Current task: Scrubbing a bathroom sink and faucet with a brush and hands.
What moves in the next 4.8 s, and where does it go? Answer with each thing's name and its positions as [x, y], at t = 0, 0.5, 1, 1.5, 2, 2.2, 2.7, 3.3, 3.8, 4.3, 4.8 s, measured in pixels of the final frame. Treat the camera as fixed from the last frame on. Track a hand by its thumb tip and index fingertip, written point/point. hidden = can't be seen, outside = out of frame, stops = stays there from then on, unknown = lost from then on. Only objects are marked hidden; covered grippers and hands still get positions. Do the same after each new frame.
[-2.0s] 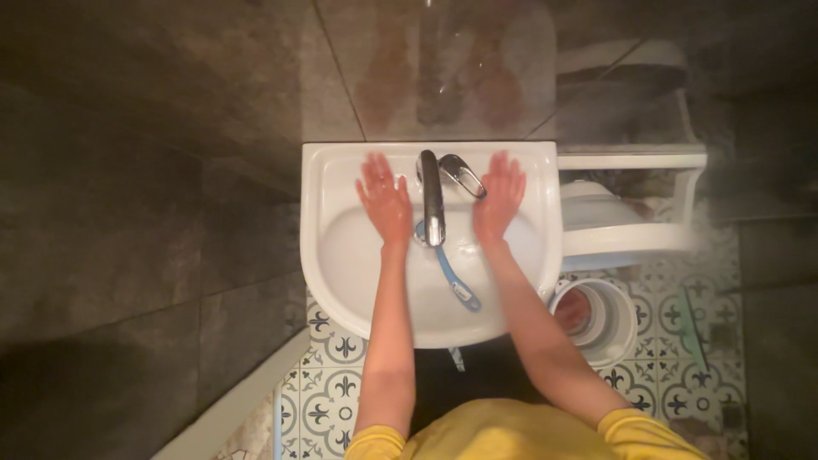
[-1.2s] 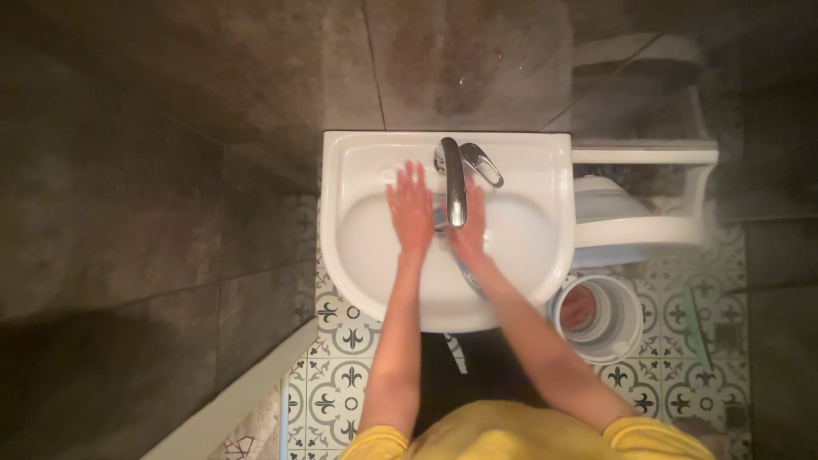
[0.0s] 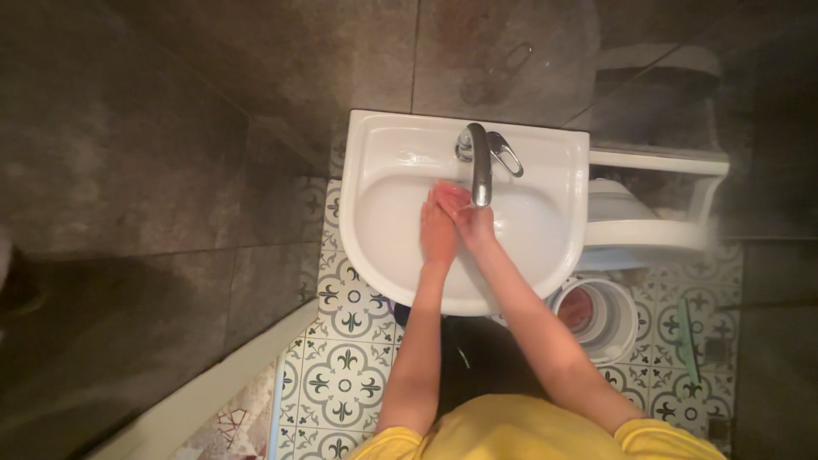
blue scrub brush: [472, 234] [472, 234] [472, 234] [472, 234] [472, 234] [472, 234] [472, 234] [486, 241] [476, 238] [445, 271] [463, 282]
left hand: [447, 215]/[442, 187] [442, 193]/[463, 191] [452, 189]/[473, 188] [377, 176]/[381, 164] [414, 187]/[424, 178] [433, 186]/[446, 180] [450, 200]/[460, 189] [459, 247]/[452, 234] [440, 268]/[434, 256] [390, 296]/[388, 284] [384, 311]/[383, 306]
right hand: [465, 190]/[453, 183] [474, 194]/[459, 190] [475, 190]/[468, 187] [402, 162]/[384, 168] [443, 179]/[422, 179] [465, 187]/[444, 181] [479, 192]/[455, 195] [482, 248]/[498, 229] [471, 244]/[471, 245] [443, 277]/[435, 263] [465, 282]/[458, 273]

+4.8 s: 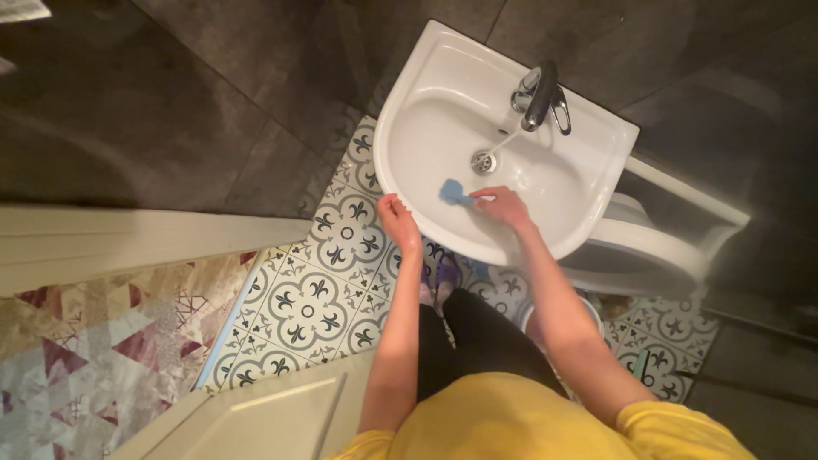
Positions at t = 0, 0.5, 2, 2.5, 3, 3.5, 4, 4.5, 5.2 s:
blue scrub brush: [474, 202] [452, 192] [465, 160] [435, 180] [455, 208] [477, 223] [515, 232] [522, 216] [518, 171]
left hand: [393, 198]/[394, 194] [401, 188]/[403, 183] [416, 171]/[413, 157] [401, 175]/[400, 167] [390, 202]/[388, 198] [410, 221]/[411, 220] [445, 228]/[447, 225] [465, 216]/[465, 207] [459, 160]/[459, 156]
right hand: [476, 204]/[471, 195] [450, 198]/[445, 191] [460, 164]/[461, 151] [435, 185]/[429, 174] [458, 209]/[447, 205] [479, 224]/[466, 217] [517, 234]/[504, 225] [514, 211]/[511, 207] [511, 165]/[508, 155]

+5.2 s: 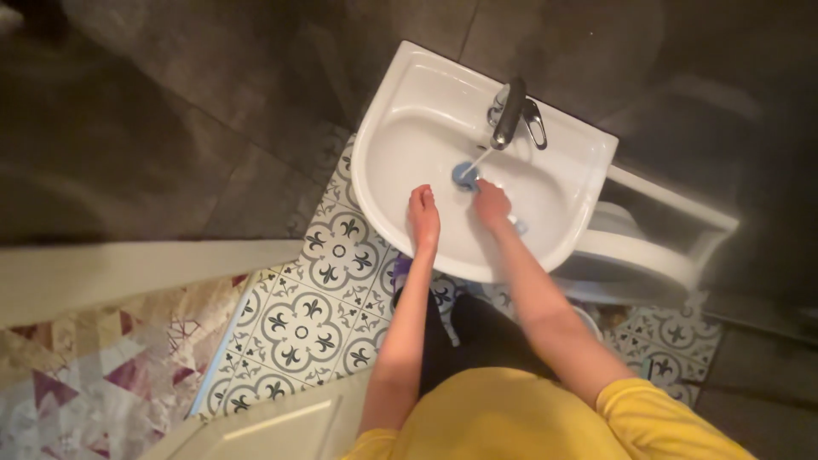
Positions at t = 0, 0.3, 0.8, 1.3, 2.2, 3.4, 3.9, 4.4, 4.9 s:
blue scrub brush: [487, 197] [483, 179] [409, 176] [391, 170] [390, 186] [398, 201] [411, 196] [423, 193] [418, 194]
left hand: [426, 191]/[427, 186] [425, 179]/[428, 176] [421, 173]/[417, 171] [398, 176]/[397, 166] [398, 192]/[392, 179] [404, 212]/[397, 197] [416, 205]/[411, 190] [428, 200]/[427, 190] [425, 197]/[425, 190]
right hand: [479, 191]/[477, 181] [479, 178]/[479, 175] [422, 164]/[412, 168] [432, 123]/[421, 142] [425, 180]/[411, 195] [469, 190]/[459, 209] [459, 143]/[445, 133] [504, 184]/[490, 196] [462, 146]/[446, 136]

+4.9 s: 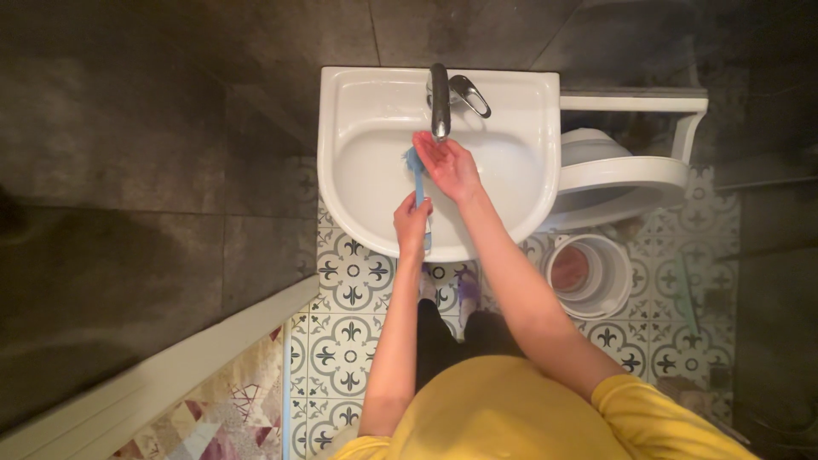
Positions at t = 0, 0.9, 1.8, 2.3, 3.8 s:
blue scrub brush: [419, 198] [431, 195] [421, 201] [425, 201] [430, 180]
left hand: [427, 199]/[424, 191] [439, 203]/[434, 190] [425, 207]/[435, 203] [436, 204]/[437, 203] [435, 173]/[439, 179]
right hand: [443, 138]/[424, 134] [471, 144]/[449, 141] [458, 141]/[438, 147] [443, 142]/[431, 128] [503, 92]/[484, 78]

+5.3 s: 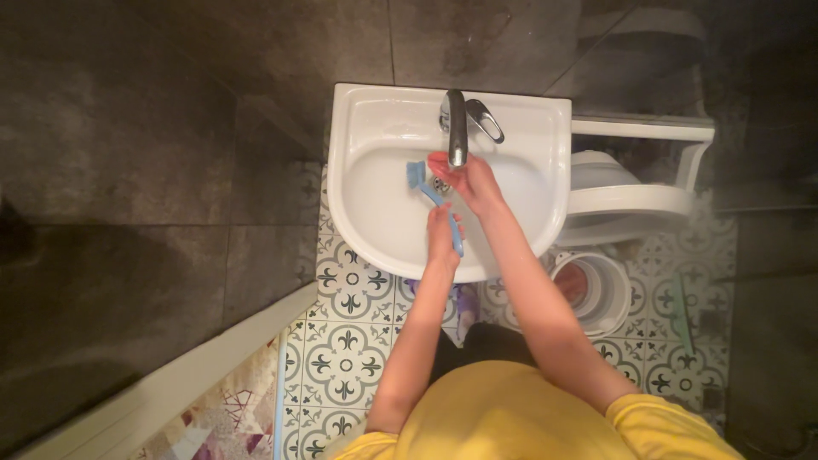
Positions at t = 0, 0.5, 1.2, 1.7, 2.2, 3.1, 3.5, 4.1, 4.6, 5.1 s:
blue scrub brush: [440, 202] [446, 199] [437, 200] [444, 179] [434, 203] [430, 192] [434, 184] stops
left hand: [441, 207]/[450, 203] [456, 217]/[449, 212] [440, 194]/[446, 195] [449, 165]/[453, 166] [435, 189]/[442, 186] [427, 185]/[436, 185] [432, 177]/[442, 177] [443, 167]/[449, 168] [440, 169]/[448, 168] [437, 173]/[446, 175]
right hand: [457, 152]/[439, 153] [479, 134]/[458, 144] [437, 133]/[418, 132] [492, 118]/[464, 138] [460, 159]/[440, 156] [464, 127]/[449, 115] [456, 139]/[441, 131] [477, 124]/[457, 115] [462, 124]/[451, 118] [469, 116]/[458, 112]

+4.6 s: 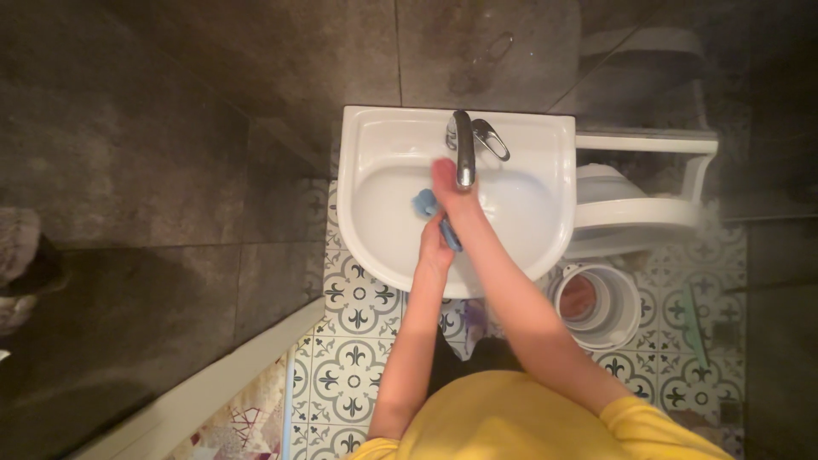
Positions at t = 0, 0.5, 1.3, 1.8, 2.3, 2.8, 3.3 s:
right hand: [463, 162]/[451, 158] [469, 156]/[458, 153] [512, 135]/[499, 125] [448, 153]/[434, 148] [443, 152]/[420, 163] [493, 150]/[474, 143] [502, 145]/[487, 142]

